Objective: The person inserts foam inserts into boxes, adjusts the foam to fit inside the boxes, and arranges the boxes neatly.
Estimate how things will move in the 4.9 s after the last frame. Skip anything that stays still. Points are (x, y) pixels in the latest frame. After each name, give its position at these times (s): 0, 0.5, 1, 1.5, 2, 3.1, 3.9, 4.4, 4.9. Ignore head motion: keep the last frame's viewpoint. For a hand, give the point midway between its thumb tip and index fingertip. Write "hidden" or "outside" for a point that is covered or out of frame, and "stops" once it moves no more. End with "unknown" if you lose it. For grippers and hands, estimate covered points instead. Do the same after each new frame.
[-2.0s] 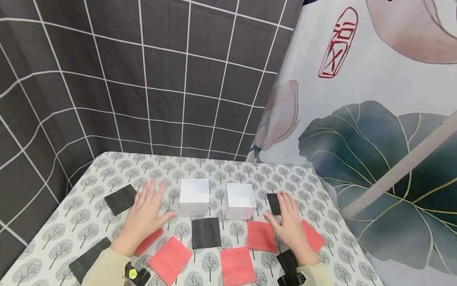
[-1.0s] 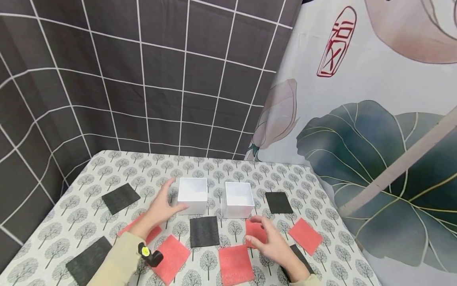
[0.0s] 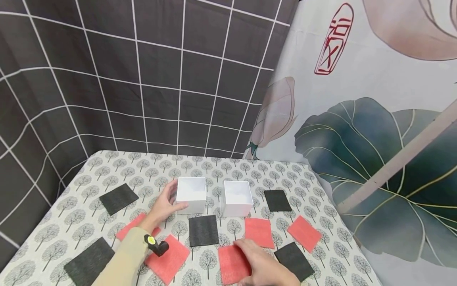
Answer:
red square foam insert: (235, 264) (235, 263) (234, 261) (234, 256) (234, 247) (226, 225) (220, 211) (215, 203) (212, 197)
right hand: (236, 264) (239, 264) (236, 262) (236, 257) (235, 249) (228, 227) (223, 211) (218, 203) (215, 198)

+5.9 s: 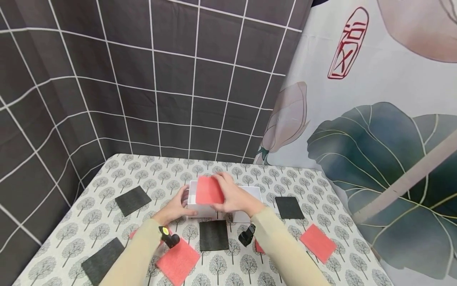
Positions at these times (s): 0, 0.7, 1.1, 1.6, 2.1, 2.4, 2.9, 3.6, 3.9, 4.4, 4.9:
red square foam insert: (211, 191) (205, 186) (203, 187) (202, 188) (202, 191) (200, 191) (198, 191) (199, 193) (198, 193) (201, 192) (202, 193)
right hand: (214, 191) (208, 187) (206, 188) (205, 188) (203, 191) (197, 189) (194, 191) (197, 194) (197, 195) (203, 192) (212, 196)

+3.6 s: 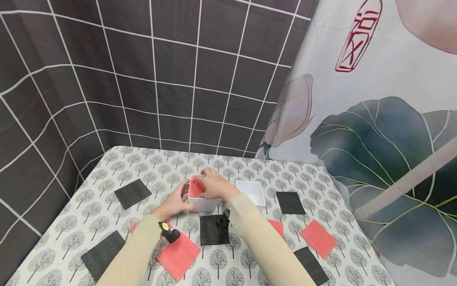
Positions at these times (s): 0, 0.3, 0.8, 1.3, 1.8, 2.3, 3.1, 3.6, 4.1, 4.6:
red square foam insert: (276, 226) (276, 226) (276, 226) (276, 226) (276, 226) (276, 226) (276, 226) (276, 226) (276, 226) (270, 233)
right hand: (197, 190) (197, 190) (204, 188) (213, 192) (222, 200) (235, 209) (264, 216) (273, 221) (273, 229) (274, 235)

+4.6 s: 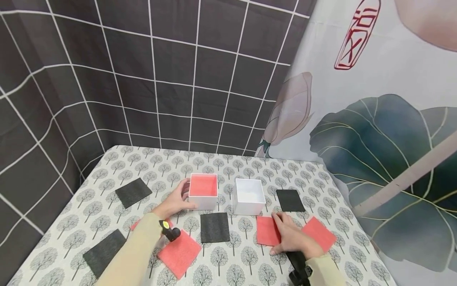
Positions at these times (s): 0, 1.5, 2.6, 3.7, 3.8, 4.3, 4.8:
red square foam insert: (270, 230) (268, 233) (255, 233) (232, 213) (230, 212) (226, 202) (221, 195)
right hand: (274, 233) (272, 230) (263, 221) (244, 206) (242, 205) (234, 198) (229, 192)

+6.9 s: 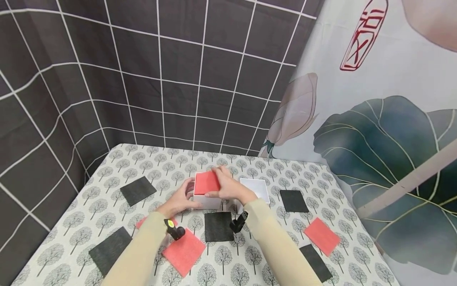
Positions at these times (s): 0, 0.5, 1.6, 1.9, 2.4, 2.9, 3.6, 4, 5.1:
right hand: (211, 181) (210, 181) (220, 182) (219, 183) (218, 186) (216, 189) (204, 184) (201, 186) (206, 190)

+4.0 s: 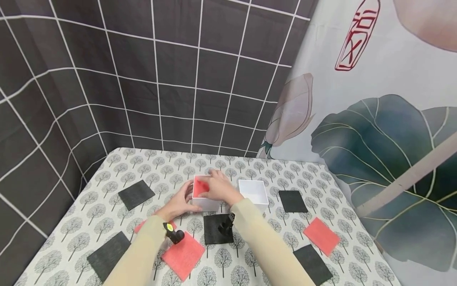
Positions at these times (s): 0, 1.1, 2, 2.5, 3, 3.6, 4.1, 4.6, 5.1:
right hand: (199, 188) (204, 192) (213, 209) (226, 227) (247, 230) (278, 226) (303, 222) (321, 224) (326, 232)

